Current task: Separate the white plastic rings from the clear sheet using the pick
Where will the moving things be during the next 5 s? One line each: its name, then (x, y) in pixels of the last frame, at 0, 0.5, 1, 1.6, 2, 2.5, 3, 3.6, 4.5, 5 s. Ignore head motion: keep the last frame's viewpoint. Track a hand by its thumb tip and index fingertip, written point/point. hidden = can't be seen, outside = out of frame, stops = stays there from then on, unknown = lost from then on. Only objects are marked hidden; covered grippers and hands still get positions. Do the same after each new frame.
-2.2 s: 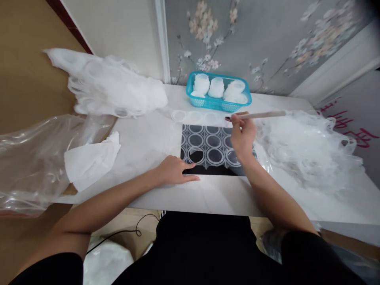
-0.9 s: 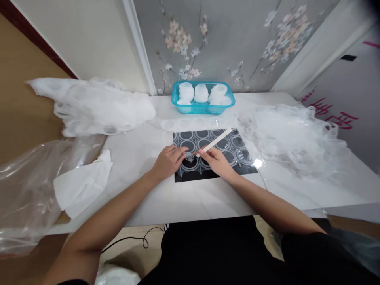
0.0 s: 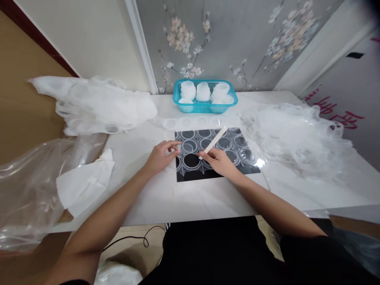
white-handled pick: (214, 142) (213, 142) (212, 142) (199, 135) (184, 134) (183, 137) (183, 153) (208, 138) (231, 108) (225, 141)
left hand: (178, 151)/(181, 144) (183, 147)/(183, 141) (174, 146)/(174, 148) (171, 156)/(170, 158) (174, 165)/(177, 161) (171, 165)/(176, 161) (172, 162)/(173, 165) (179, 164)/(183, 157) (180, 161)/(184, 156) (197, 158)/(200, 155)
right hand: (200, 152)/(199, 158) (200, 154)/(201, 159) (200, 153)/(200, 158) (191, 138)/(190, 141) (173, 141)/(174, 142) (172, 148)/(173, 149) (175, 139)/(171, 143) (190, 146)/(191, 150) (211, 117)/(207, 120) (209, 147)/(206, 151)

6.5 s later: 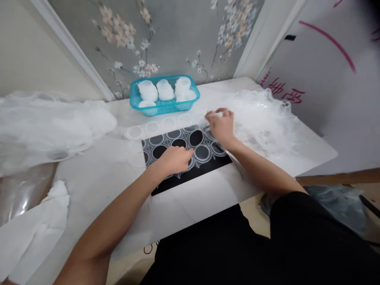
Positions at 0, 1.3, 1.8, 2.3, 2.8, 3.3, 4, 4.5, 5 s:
white-handled pick: (216, 116) (235, 146) (234, 147) (226, 150) (218, 153) (224, 163) (207, 155) (207, 167) (215, 137)
small bunch of translucent plastic discs: (204, 123) (219, 144) (218, 145) (211, 148) (205, 151) (203, 151) (187, 158) (185, 158) (187, 165)
left hand: (188, 158)/(188, 158) (208, 164)/(214, 158) (210, 164)/(214, 160) (210, 165)/(215, 161) (194, 175)/(200, 167) (197, 174)/(200, 171) (176, 190)/(184, 183) (181, 186)/(186, 180) (182, 167)/(184, 169)
right hand: (210, 121)/(205, 123) (223, 150)/(219, 154) (223, 150)/(219, 152) unknown

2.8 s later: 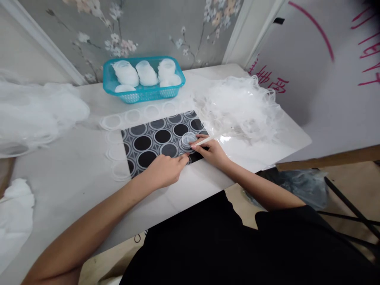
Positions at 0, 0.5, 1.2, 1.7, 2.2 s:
white-handled pick: (203, 142) (209, 152) (191, 144) (192, 156) (198, 125)
small bunch of translucent plastic discs: (189, 141) (189, 140) (171, 148) (170, 148) (169, 155)
left hand: (179, 166)/(186, 157) (182, 164)/(186, 161) (160, 181)/(169, 174) (165, 177)/(171, 171) (162, 157)/(165, 159)
right hand: (193, 146)/(190, 150) (194, 150)/(190, 152) (176, 155)/(174, 157) (176, 159)/(173, 160) (181, 132)/(180, 135)

